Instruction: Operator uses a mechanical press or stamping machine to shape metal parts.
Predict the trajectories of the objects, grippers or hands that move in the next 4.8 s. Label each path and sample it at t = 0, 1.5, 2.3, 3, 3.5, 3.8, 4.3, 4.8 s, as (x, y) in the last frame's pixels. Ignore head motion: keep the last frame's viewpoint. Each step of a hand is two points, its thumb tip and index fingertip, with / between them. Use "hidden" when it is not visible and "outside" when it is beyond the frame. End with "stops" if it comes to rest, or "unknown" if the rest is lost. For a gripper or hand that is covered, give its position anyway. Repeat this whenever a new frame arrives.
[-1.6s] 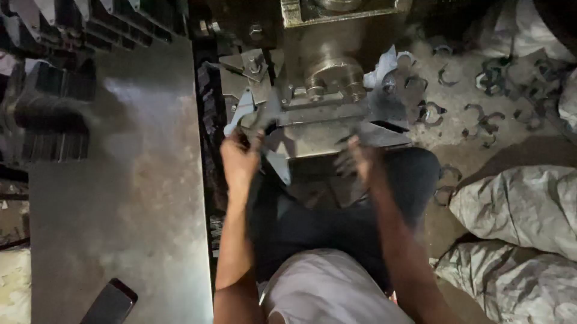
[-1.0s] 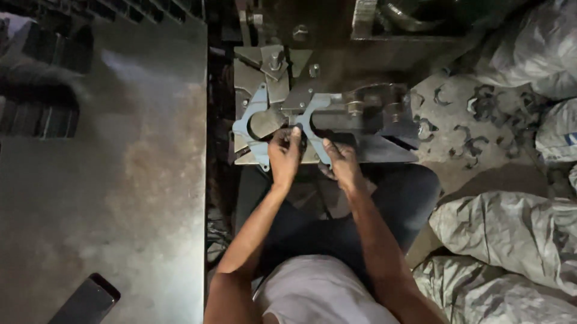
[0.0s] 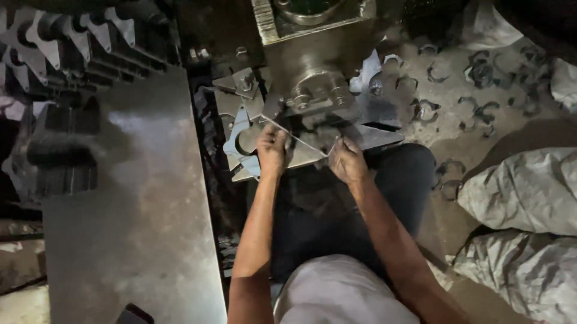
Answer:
flat metal bracket plate with round notch: (294, 137) (323, 120) (314, 113) (312, 119) hidden hidden hidden hidden
flat metal bracket plate with round notch: (232, 147) (232, 147) (232, 147) (232, 147) (246, 141) (260, 146) (286, 155) (285, 155)
left hand: (286, 131)/(285, 127) (315, 125)/(327, 106) (295, 133)/(290, 130) (290, 132)/(284, 127) (232, 146)/(235, 154) (263, 146)/(249, 145) (287, 148)/(290, 158) (290, 165)/(290, 166)
right hand: (337, 146)/(340, 147) (329, 132)/(335, 121) (342, 122)/(338, 113) (332, 127)/(343, 117) (393, 119)/(390, 117) (376, 167)/(378, 171) (316, 164)/(317, 177) (316, 164)/(316, 178)

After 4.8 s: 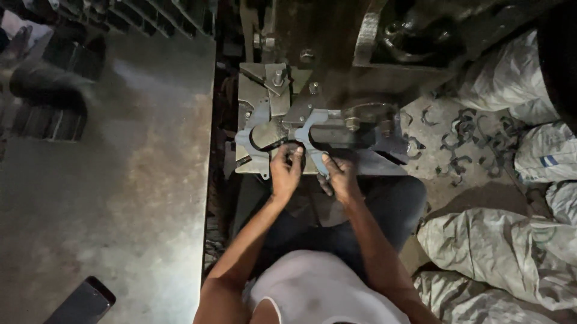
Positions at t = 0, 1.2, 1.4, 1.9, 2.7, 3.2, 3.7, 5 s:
flat metal bracket plate with round notch: (304, 135) (350, 110) (354, 114) (353, 116) (370, 97) (359, 107) (355, 112) hidden
flat metal bracket plate with round notch: (243, 137) (243, 137) (243, 137) (243, 137) (243, 137) (243, 137) (243, 137) (296, 132)
left hand: (300, 149)/(299, 150) (313, 132)/(319, 128) (314, 138)/(320, 134) (317, 143)/(317, 141) (329, 122)/(320, 101) (309, 122)/(310, 116) (311, 124)/(310, 117) (291, 135)/(284, 142)
right hand: (324, 155)/(320, 168) (331, 147)/(325, 139) (334, 140)/(329, 136) (328, 140)/(323, 133) (349, 133)/(362, 120) (354, 133)/(355, 121) (352, 133)/(353, 124) (312, 158)/(305, 166)

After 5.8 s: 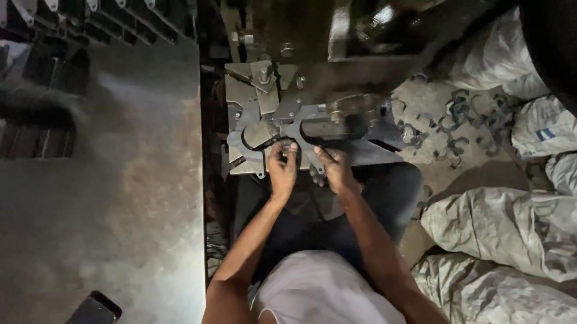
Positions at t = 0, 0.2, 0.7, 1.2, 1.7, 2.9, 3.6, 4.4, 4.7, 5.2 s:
flat metal bracket plate with round notch: (295, 132) (299, 126) (325, 127) (337, 116) (328, 121) (351, 120) (345, 125) hidden hidden hidden
flat metal bracket plate with round notch: (235, 140) (235, 140) (235, 140) (235, 140) (235, 140) (235, 140) (235, 140) (248, 134) (247, 137) (294, 146)
left hand: (295, 146)/(294, 147) (296, 149)/(293, 145) (298, 126)/(300, 117) (313, 138)/(313, 131) (310, 151)/(313, 144) (323, 129)/(322, 113) (308, 137)/(307, 132) (258, 139)/(239, 122) (233, 130)/(230, 138) (286, 152)/(277, 149)
right hand: (317, 148)/(314, 160) (324, 142)/(315, 153) (343, 135)/(334, 133) (329, 151)/(325, 143) (322, 152)/(320, 140) (343, 140)/(357, 126) (354, 135)/(355, 127) (343, 137)/(355, 126) (370, 132)/(373, 119) (331, 170)/(327, 185)

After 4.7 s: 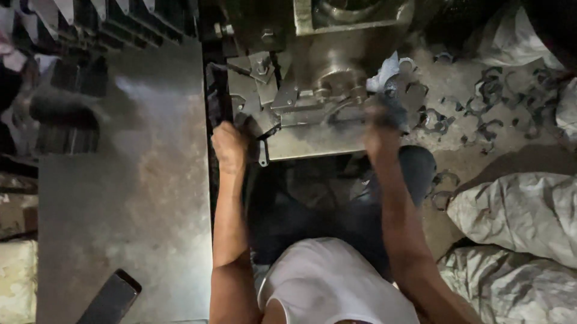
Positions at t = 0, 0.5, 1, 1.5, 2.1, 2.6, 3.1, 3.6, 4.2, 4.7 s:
flat metal bracket plate with round notch: (248, 131) (291, 137) (281, 136) (283, 128) (314, 121) (323, 108) (321, 117) (333, 110) (325, 109) (322, 111)
left hand: (236, 125)/(234, 134) (285, 144)/(277, 141) (287, 141)/(288, 147) (292, 146)/(289, 145) (295, 124)/(297, 114) (304, 132)/(305, 129) (307, 144)/(304, 143) (310, 127)/(309, 114) (297, 125)/(290, 120) (300, 123)/(294, 119)
right hand: (372, 120)/(376, 106) (334, 161)/(331, 176) (311, 148)/(311, 160) (309, 141)/(309, 151) (337, 128)/(328, 126) (321, 141)/(317, 133) (319, 134)/(325, 119) (331, 132)/(343, 115) (342, 128)/(341, 122) (337, 124)/(339, 117)

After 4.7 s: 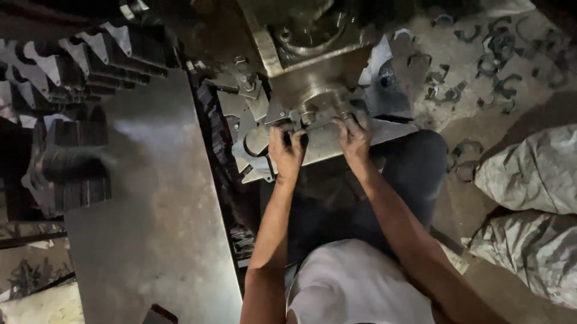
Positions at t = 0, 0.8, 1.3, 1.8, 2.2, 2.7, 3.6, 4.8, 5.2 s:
flat metal bracket plate with round notch: (238, 149) (251, 145) (295, 144) (287, 138) (303, 125) (302, 132) (314, 119) (313, 115) (309, 116)
left hand: (299, 131)/(292, 128) (237, 148)/(224, 142) (290, 144)/(290, 152) (290, 150)/(290, 153) (306, 150)/(295, 136) (296, 133)/(299, 131) (306, 147)/(307, 141) (288, 132)/(284, 128) (284, 134)/(280, 131)
right hand: (338, 123)/(339, 116) (413, 111)/(409, 106) (316, 155)/(313, 168) (313, 146)/(312, 159) (339, 135)/(335, 135) (335, 151)/(326, 151) (322, 141)/(317, 125) (338, 120)/(335, 107) (336, 126)/(335, 115)

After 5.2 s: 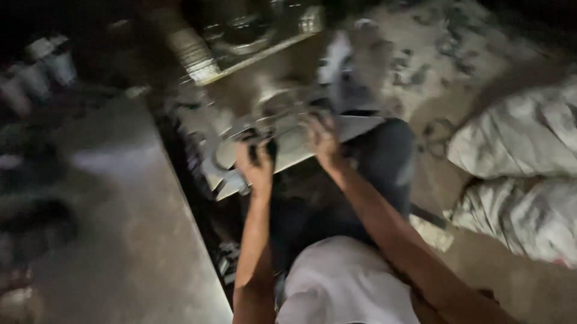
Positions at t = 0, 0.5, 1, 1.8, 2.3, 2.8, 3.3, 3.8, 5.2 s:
flat metal bracket plate with round notch: (284, 121) (250, 135) hidden hidden hidden hidden hidden hidden hidden
flat metal bracket plate with round notch: (212, 167) (212, 167) (212, 167) (212, 167) (212, 167) (212, 167) (212, 167) (212, 167) (213, 206)
red and orange printed seat sack: hidden (426, 250) (413, 255) (392, 263) (376, 260) (380, 255) (378, 253) (386, 251) hidden
left hand: (261, 143)/(256, 141) (239, 154)/(232, 152) (228, 161)/(226, 160) (241, 170)/(231, 170) (213, 176)/(202, 176) (212, 179)/(202, 183) (213, 179)/(203, 184) (241, 161)/(231, 161) (220, 202)/(203, 195)
right hand: (312, 127)/(310, 116) (273, 139)/(276, 119) (350, 112)/(351, 100) (388, 229)/(388, 228) (362, 247)/(366, 240) (362, 247)/(366, 238) (369, 243)/(372, 237) (375, 234)/(376, 229) (302, 208)/(301, 203)

